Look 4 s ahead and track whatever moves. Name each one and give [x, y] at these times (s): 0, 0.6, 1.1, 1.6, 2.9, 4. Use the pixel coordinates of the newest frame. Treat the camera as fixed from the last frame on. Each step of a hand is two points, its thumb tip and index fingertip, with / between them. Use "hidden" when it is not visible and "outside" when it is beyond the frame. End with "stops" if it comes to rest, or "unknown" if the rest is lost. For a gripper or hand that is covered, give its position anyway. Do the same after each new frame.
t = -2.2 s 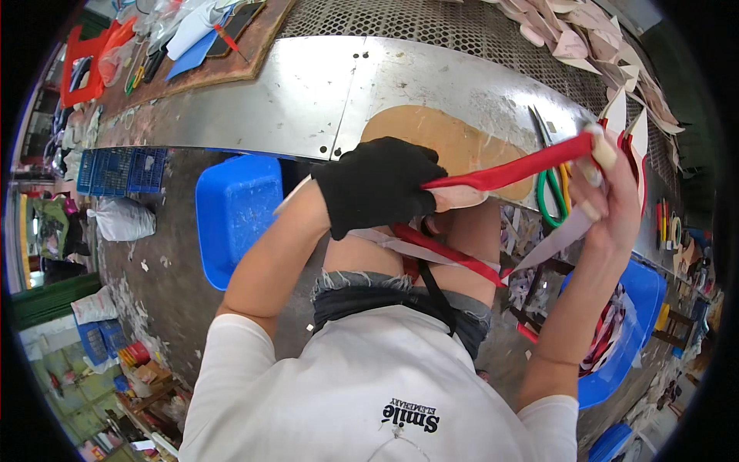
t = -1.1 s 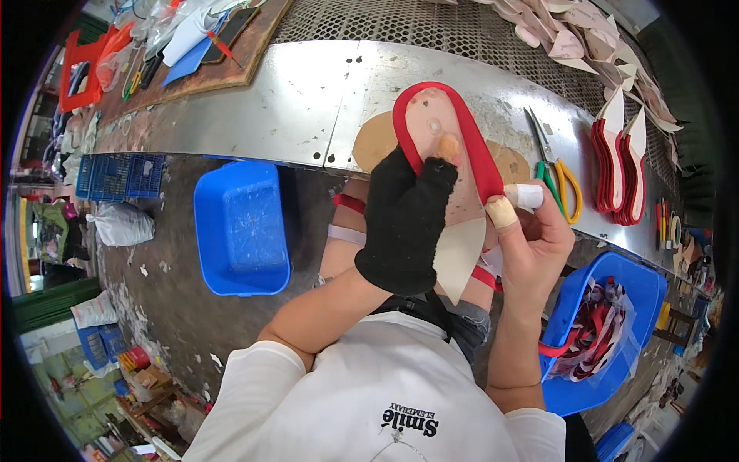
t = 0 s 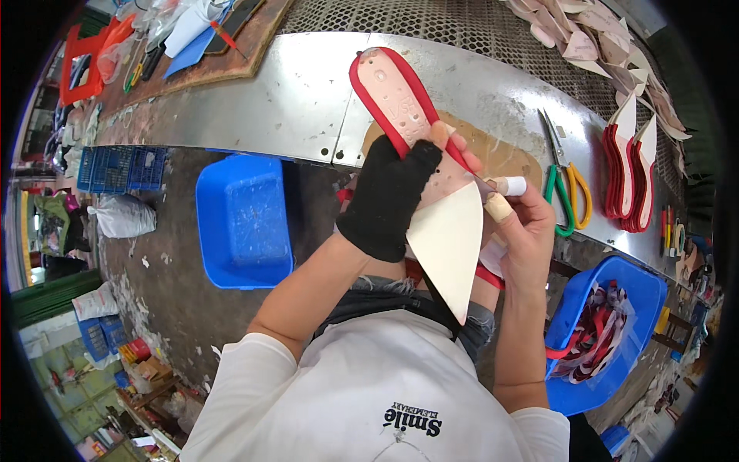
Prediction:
pointed insole with red trim: [432, 179] [408, 193] [383, 154] [410, 160] [467, 199] [497, 216]
scissors with green and yellow handles: [562, 173] [560, 170] [462, 237] [483, 221] [528, 161] [528, 161]
red binding strip: [420, 95] [398, 119] [342, 123] [357, 122] [503, 129] [497, 162]
left hand: [447, 134]/[457, 136] [407, 137]/[440, 165] [350, 115]/[394, 104] [383, 122]/[414, 127] [482, 188]/[473, 185] [475, 194]/[499, 218]
right hand: [490, 199]/[490, 184] [567, 196]/[582, 188] [438, 293]/[466, 249] [460, 255]/[481, 235] [495, 153]/[510, 176] [531, 136]/[519, 132]

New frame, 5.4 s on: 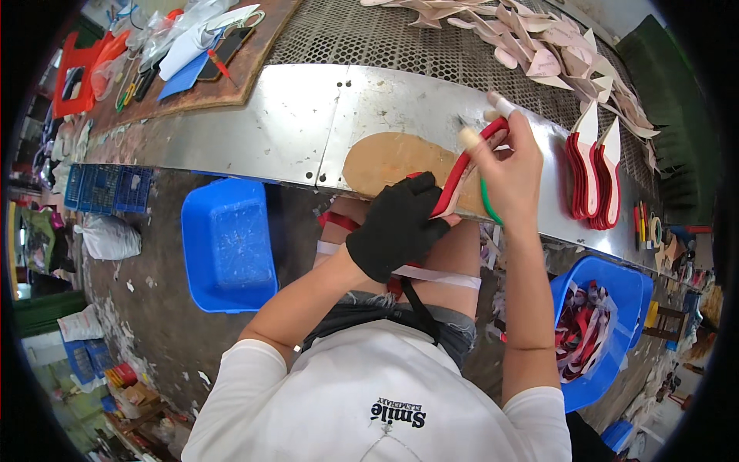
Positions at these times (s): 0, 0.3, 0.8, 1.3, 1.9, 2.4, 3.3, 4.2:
pointed insole with red trim: [453, 191] [446, 189] [418, 166] [470, 204] [574, 152] hidden hidden hidden
stack of red-trimmed insoles: [582, 162] [582, 162] [582, 162] [582, 162] [572, 164] [609, 161] [574, 168] [555, 172]
stack of red-trimmed insoles: [606, 173] [606, 173] [606, 173] [606, 173] [606, 173] [606, 173] [585, 170] [558, 165]
red binding strip: [464, 162] [462, 140] [414, 109] hidden hidden hidden hidden hidden
left hand: [450, 220]/[444, 204] [449, 220]/[438, 201] [420, 167]/[421, 167] [415, 186]/[446, 224] [485, 339]/[505, 319] [432, 291]/[452, 274] [426, 274]/[444, 251] [523, 156]/[564, 143]
right hand: [460, 142]/[496, 101] [456, 142]/[489, 97] [439, 202]/[438, 212] [497, 185]/[501, 173] [571, 152]/[582, 171] [616, 162]/[618, 169] [561, 186]/[605, 163] [645, 215]/[646, 217]

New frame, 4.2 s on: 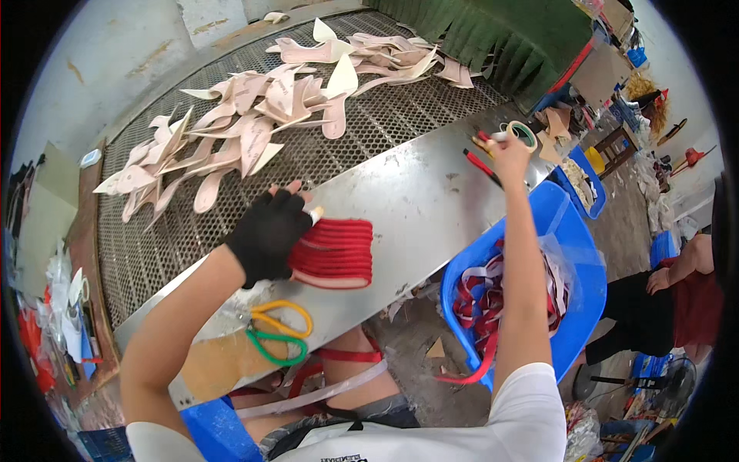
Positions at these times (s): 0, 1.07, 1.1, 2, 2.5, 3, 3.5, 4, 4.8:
scissors with green and yellow handles: [259, 327] [259, 327] [259, 327] [259, 327] [259, 327] [259, 327] [259, 327] [296, 289] [289, 296]
stack of red-trimmed insoles: [323, 252] [258, 338] [248, 353] [245, 452] [231, 421] [213, 416] [213, 416] [213, 416] hidden
stack of red-trimmed insoles: [328, 234] [275, 326] [264, 341] [248, 451] [226, 422] [209, 417] [209, 417] [209, 417] hidden
bunch of pink and cream insoles: [191, 150] [191, 150] [191, 150] [191, 150] [191, 150] [191, 150] [191, 150] [191, 150] [173, 161]
left hand: [287, 267]/[311, 213] [259, 409]/[259, 313] [256, 420]/[251, 328] [255, 460]/[229, 441] [241, 424]/[229, 428] [274, 419]/[275, 423] [191, 427]/[183, 420] [146, 288]/[142, 282] [157, 283]/[155, 275]
right hand: [491, 142]/[495, 140] [287, 284]/[278, 281] [268, 301]/[261, 300] [200, 416]/[193, 408] [200, 393]/[191, 379] [199, 400]/[191, 384] [210, 346]/[196, 331] [280, 252]/[270, 227] [200, 131]/[226, 136]

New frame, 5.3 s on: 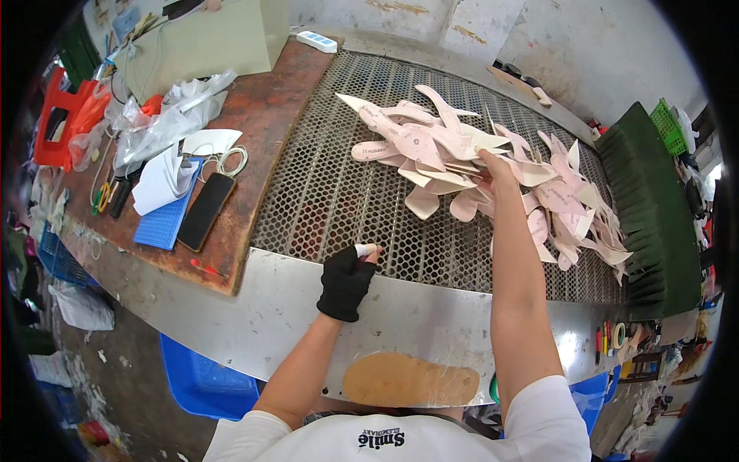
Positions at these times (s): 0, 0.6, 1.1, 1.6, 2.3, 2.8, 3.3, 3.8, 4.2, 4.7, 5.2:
bunch of pink and cream insoles: [425, 148] [425, 150] [423, 150] [385, 179] [358, 240] stops
pink insole with cream tip: [442, 106] [442, 106] [442, 106] [442, 106] [445, 108] [453, 69] [494, 280] [371, 259] [373, 242] [377, 250] [377, 250]
left hand: [373, 259]/[374, 249] [383, 195]/[389, 210] [405, 172]/[417, 179] [410, 246]/[421, 247] [474, 331]/[454, 335] [479, 326]/[460, 330] [467, 302]/[465, 313] [382, 287]/[380, 266] [374, 235]/[356, 201] [464, 213]/[453, 195] [442, 218]/[447, 198]
right hand: [476, 149]/[477, 156] [468, 154]/[469, 165] [466, 154]/[464, 159] [452, 160]/[445, 152] [477, 116]/[476, 126] [503, 72]/[498, 68] [530, 210]/[524, 219] [483, 218]/[478, 225] [472, 219]/[468, 212] [471, 246]/[467, 238] [461, 246]/[459, 250]

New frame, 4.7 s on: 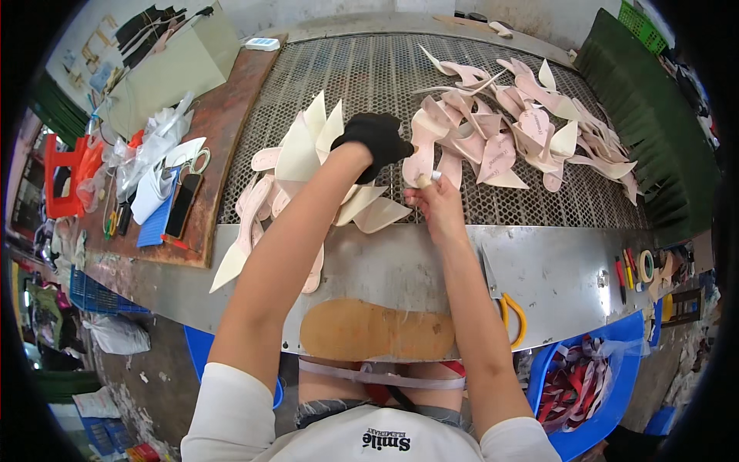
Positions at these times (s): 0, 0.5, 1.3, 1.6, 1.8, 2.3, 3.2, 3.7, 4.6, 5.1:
pink insole with cream tip: [296, 185] [296, 185] [296, 185] [296, 185] [296, 185] [296, 185] [296, 185] [296, 185] [323, 177] [255, 304]
red binding strip: [454, 368] [454, 368] [454, 368] [423, 368] [429, 357] [444, 425] [406, 392] [430, 390] [387, 388] [369, 398]
left hand: [404, 147]/[389, 133] [394, 162]/[398, 143] [210, 184]/[223, 165] [236, 394]/[245, 374] [292, 393]/[297, 380] [396, 399]/[401, 396] [295, 394]/[296, 389] [266, 393]/[263, 389] [315, 142]/[290, 127] [212, 287]/[204, 278]
right hand: [421, 179]/[416, 173] [411, 182]/[412, 186] [457, 233]/[452, 213] [439, 379]/[447, 371] [442, 370]/[458, 362] [497, 389]/[500, 375] [525, 366]/[528, 350] [604, 323]/[602, 311] [458, 350]/[455, 344] [393, 323]/[389, 306]

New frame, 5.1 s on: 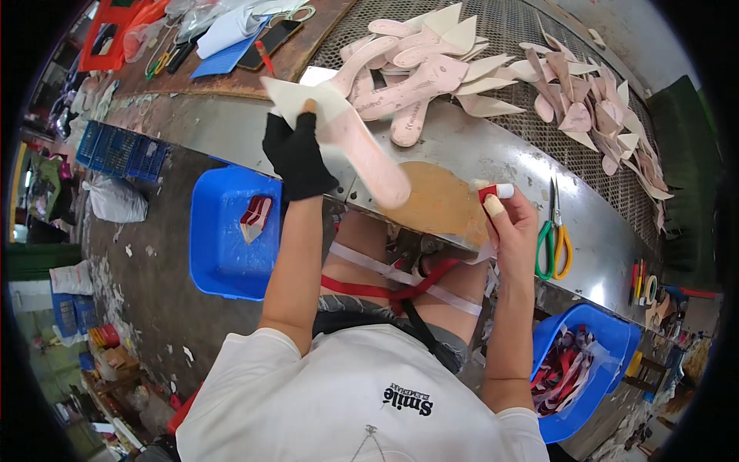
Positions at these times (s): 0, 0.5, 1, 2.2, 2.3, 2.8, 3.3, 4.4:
pink insole with cream tip: [343, 136] [455, 178] [445, 184] [450, 190] [452, 193] [468, 214] [479, 223] [463, 230]
red binding strip: [430, 278] [427, 278] [423, 271] [430, 258] [431, 261] [472, 265] [447, 268] [516, 189]
left hand: [308, 98]/[298, 91] [391, 150]/[359, 106] [430, 176]/[428, 156] [439, 176]/[452, 164] [439, 174]/[450, 165] [467, 199]/[475, 183] [466, 221]/[468, 209] [480, 209]/[483, 205]
right hand: [488, 197]/[486, 182] [483, 230]/[483, 219] [482, 188]/[479, 179] [477, 192]/[479, 187] [473, 200]/[477, 194] [506, 208]/[505, 197] [498, 237]/[504, 225] [521, 254]/[517, 247]

